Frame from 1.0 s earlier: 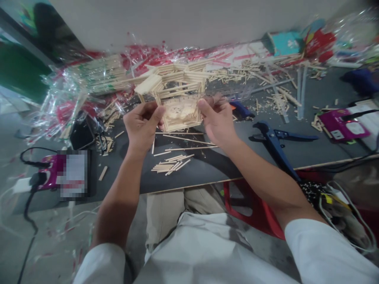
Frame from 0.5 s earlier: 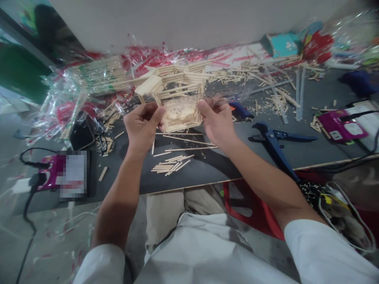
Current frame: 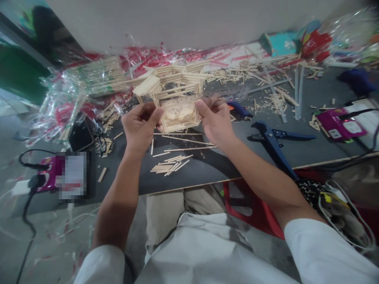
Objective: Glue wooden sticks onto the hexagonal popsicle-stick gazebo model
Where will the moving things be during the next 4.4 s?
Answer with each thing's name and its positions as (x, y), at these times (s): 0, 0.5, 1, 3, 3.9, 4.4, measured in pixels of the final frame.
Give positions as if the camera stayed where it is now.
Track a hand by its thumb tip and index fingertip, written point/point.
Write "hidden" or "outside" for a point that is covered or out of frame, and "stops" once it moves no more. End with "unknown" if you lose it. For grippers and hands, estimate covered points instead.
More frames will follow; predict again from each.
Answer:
clear plastic ruler: (183, 108) (183, 109) (182, 107) (256, 147) (199, 186) (190, 165)
right hand: (197, 102)/(205, 109) (196, 101)/(205, 109) (194, 100)/(203, 109) (240, 149)/(248, 150) (208, 145)/(209, 149) (211, 147)/(209, 147)

